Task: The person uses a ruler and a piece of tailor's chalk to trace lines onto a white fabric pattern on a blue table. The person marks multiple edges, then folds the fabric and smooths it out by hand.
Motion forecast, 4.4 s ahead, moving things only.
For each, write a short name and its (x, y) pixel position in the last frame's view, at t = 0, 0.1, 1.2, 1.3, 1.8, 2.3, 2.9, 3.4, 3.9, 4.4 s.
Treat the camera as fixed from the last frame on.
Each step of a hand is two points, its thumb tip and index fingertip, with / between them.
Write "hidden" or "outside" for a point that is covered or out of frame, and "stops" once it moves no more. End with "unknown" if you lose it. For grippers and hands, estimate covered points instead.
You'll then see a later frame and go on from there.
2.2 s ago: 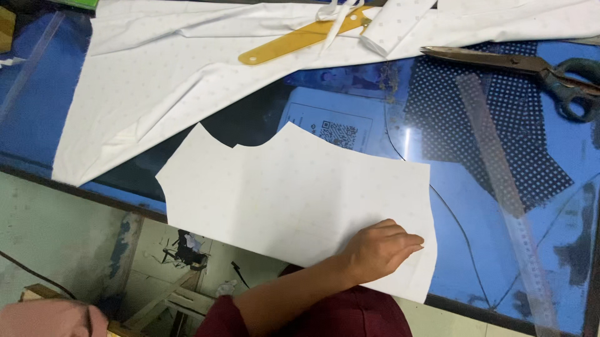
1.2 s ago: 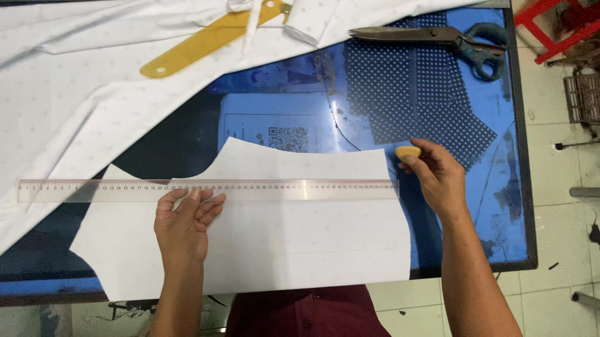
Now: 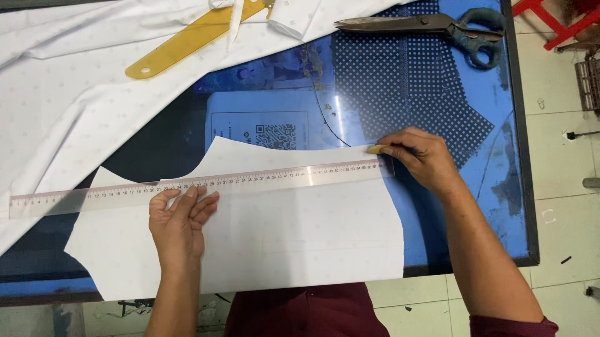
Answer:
long clear plastic ruler: (203, 187) (204, 190) (175, 191) (173, 190) (163, 186) (166, 185) (172, 184) (156, 175) (144, 163) (133, 152)
yellow tailor's chalk: (375, 149) (372, 151) (370, 154) (368, 153) (352, 155) (325, 158) (303, 159) (284, 160) (267, 158) (246, 154)
left hand: (192, 189)/(176, 190) (192, 194)/(177, 194) (185, 189)/(167, 192) (185, 188)/(167, 190) (186, 183)/(166, 185) (187, 180)/(169, 183) (182, 177)/(166, 180) (167, 170)/(151, 171) (150, 160)/(135, 160) (139, 149)/(125, 150)
right hand: (382, 144)/(378, 136) (379, 146)/(375, 142) (377, 152)/(372, 149) (375, 152)/(370, 150) (358, 154)/(355, 151) (331, 157)/(326, 156) (310, 160)/(304, 158) (293, 161)/(287, 157) (277, 160)/(270, 156) (254, 157)/(248, 152)

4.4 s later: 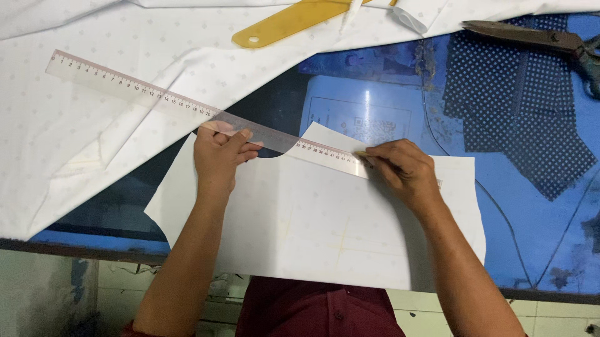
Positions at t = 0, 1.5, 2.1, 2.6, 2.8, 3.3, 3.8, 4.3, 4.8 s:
long clear plastic ruler: (247, 131) (238, 116) (285, 221) (295, 238) (288, 260) (293, 267) (283, 289) (273, 306) (263, 301)
yellow tailor's chalk: (362, 154) (305, 119) (463, 209) (530, 194) (463, 160) (404, 144) (405, 147) (398, 156) (390, 164)
left hand: (249, 128)/(230, 126) (232, 114)/(216, 108) (244, 213)/(241, 215) (282, 244)/(276, 242) (267, 271)/(259, 272) (273, 288)/(270, 287) (277, 297)/(271, 301) (278, 298)/(271, 305) (270, 288)/(274, 289)
right hand: (369, 158)/(366, 152) (318, 128)/(316, 118) (466, 214)/(470, 207) (531, 195)/(537, 190) (472, 159)/(470, 154) (409, 144)/(397, 140) (413, 148)/(397, 147) (403, 156)/(391, 154) (395, 165)/(383, 162)

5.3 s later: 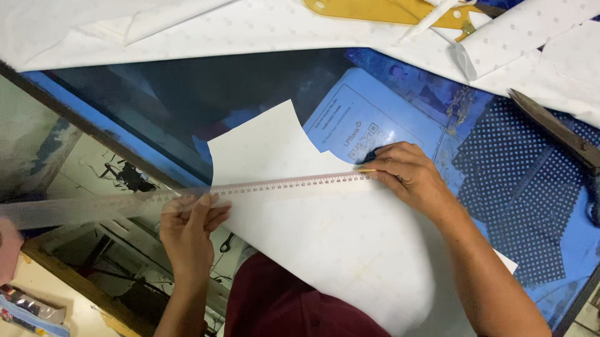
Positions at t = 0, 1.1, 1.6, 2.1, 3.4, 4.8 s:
long clear plastic ruler: (192, 199) (186, 111) (199, 107) (264, 133) (244, 124) (256, 106)
yellow tailor's chalk: (367, 170) (342, 159) (352, 148) (322, 153) (320, 149) (303, 137)
left hand: (205, 200)/(197, 202) (210, 120)/(201, 115) (203, 110)/(198, 106) (264, 126)/(254, 122) (244, 121)/(233, 119) (250, 87)/(240, 84)
right hand: (370, 175)/(361, 166) (341, 163)/(340, 156) (344, 159)/(348, 149) (328, 159)/(330, 147) (323, 153)/(326, 145) (306, 142)/(306, 134)

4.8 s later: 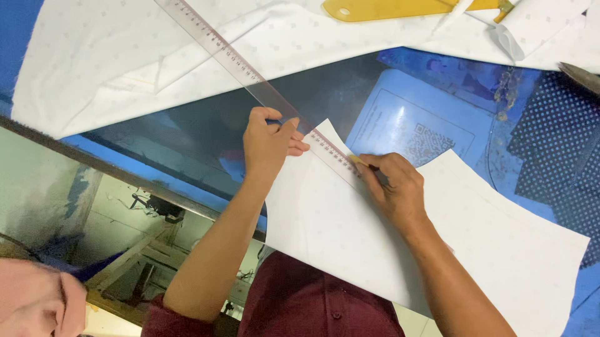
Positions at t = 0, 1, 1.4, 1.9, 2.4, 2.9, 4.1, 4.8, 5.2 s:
long clear plastic ruler: (302, 137) (306, 119) (313, 131) (320, 198) (306, 147) (347, 215) (398, 246) (452, 271) (469, 279)
yellow tailor's chalk: (357, 160) (338, 134) (332, 121) (475, 258) (495, 205) (572, 292) (540, 287) (557, 279) (553, 264)
white cut fabric pattern piece: (412, 239) (412, 239) (412, 239) (411, 244) (412, 205) (406, 210) (412, 222) (446, 236) (446, 236)
left hand: (295, 120)/(281, 116) (295, 104)/(282, 100) (305, 107)/(289, 104) (304, 188)/(296, 179) (293, 133)/(282, 124) (335, 203)/(321, 193) (402, 276)/(393, 267) (467, 270)/(430, 248) (497, 284)/(434, 249)
right hand: (361, 164)/(361, 157) (336, 138)/(340, 132) (335, 130)/(343, 119) (478, 260)/(482, 253) (499, 215)/(498, 213) (573, 296)/(570, 294) (546, 295)/(545, 289) (566, 286)/(561, 276) (562, 267)/(551, 259)

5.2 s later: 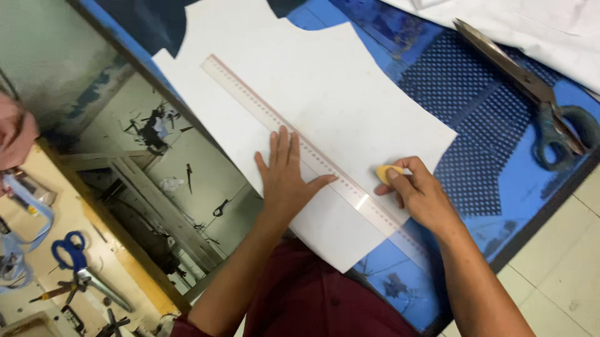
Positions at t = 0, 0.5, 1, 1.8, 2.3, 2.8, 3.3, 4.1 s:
yellow tailor's chalk: (389, 173) (391, 179) (388, 182) (388, 186) (381, 176) (301, 120) (302, 126) hidden
left hand: (337, 178)/(295, 134) (336, 178)/(296, 135) (335, 178)/(294, 135) (333, 178)/(294, 137) (333, 178)/(293, 134) (335, 179)/(319, 155) stops
right hand: (391, 172)/(392, 172) (393, 175)/(392, 177) (390, 181)/(388, 182) (389, 182)/(387, 186) (380, 174)/(379, 177) (309, 122)/(303, 110) (306, 127)/(301, 119) (407, 228)/(409, 234)

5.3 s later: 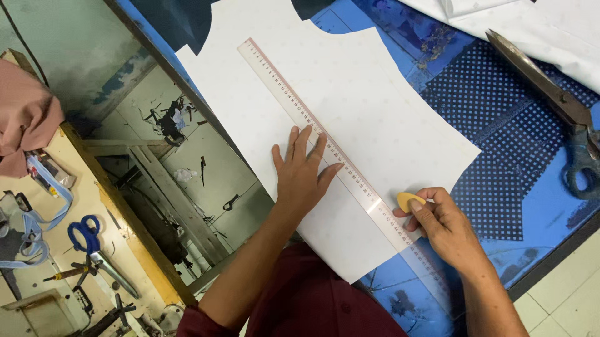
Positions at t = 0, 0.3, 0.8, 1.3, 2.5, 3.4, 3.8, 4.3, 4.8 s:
long clear plastic ruler: (342, 170) (343, 173) (345, 168) (349, 174) (347, 174) (339, 167) (348, 173) (348, 175) (323, 163)
yellow tailor's chalk: (411, 201) (411, 199) (416, 188) (411, 193) (386, 164) (367, 170) (435, 245) (414, 206) (412, 210)
white cut fabric pattern piece: (328, 131) (328, 131) (328, 131) (328, 131) (328, 131) (328, 131) (328, 131) (328, 131) (308, 117)
left hand: (340, 166)/(322, 138) (349, 172)/(325, 136) (359, 184)/(327, 135) (359, 184)/(324, 136) (357, 182)/(323, 134) (354, 181)/(320, 136) (354, 183)/(320, 135) (292, 129)/(280, 110) (254, 127)/(263, 133)
right hand: (413, 202)/(411, 201) (415, 198)/(413, 197) (421, 186)/(418, 186) (413, 192)/(411, 193) (387, 167)/(389, 165) (367, 173)/(366, 165) (433, 251)/(428, 238) (410, 212)/(419, 207) (405, 212)/(425, 213)

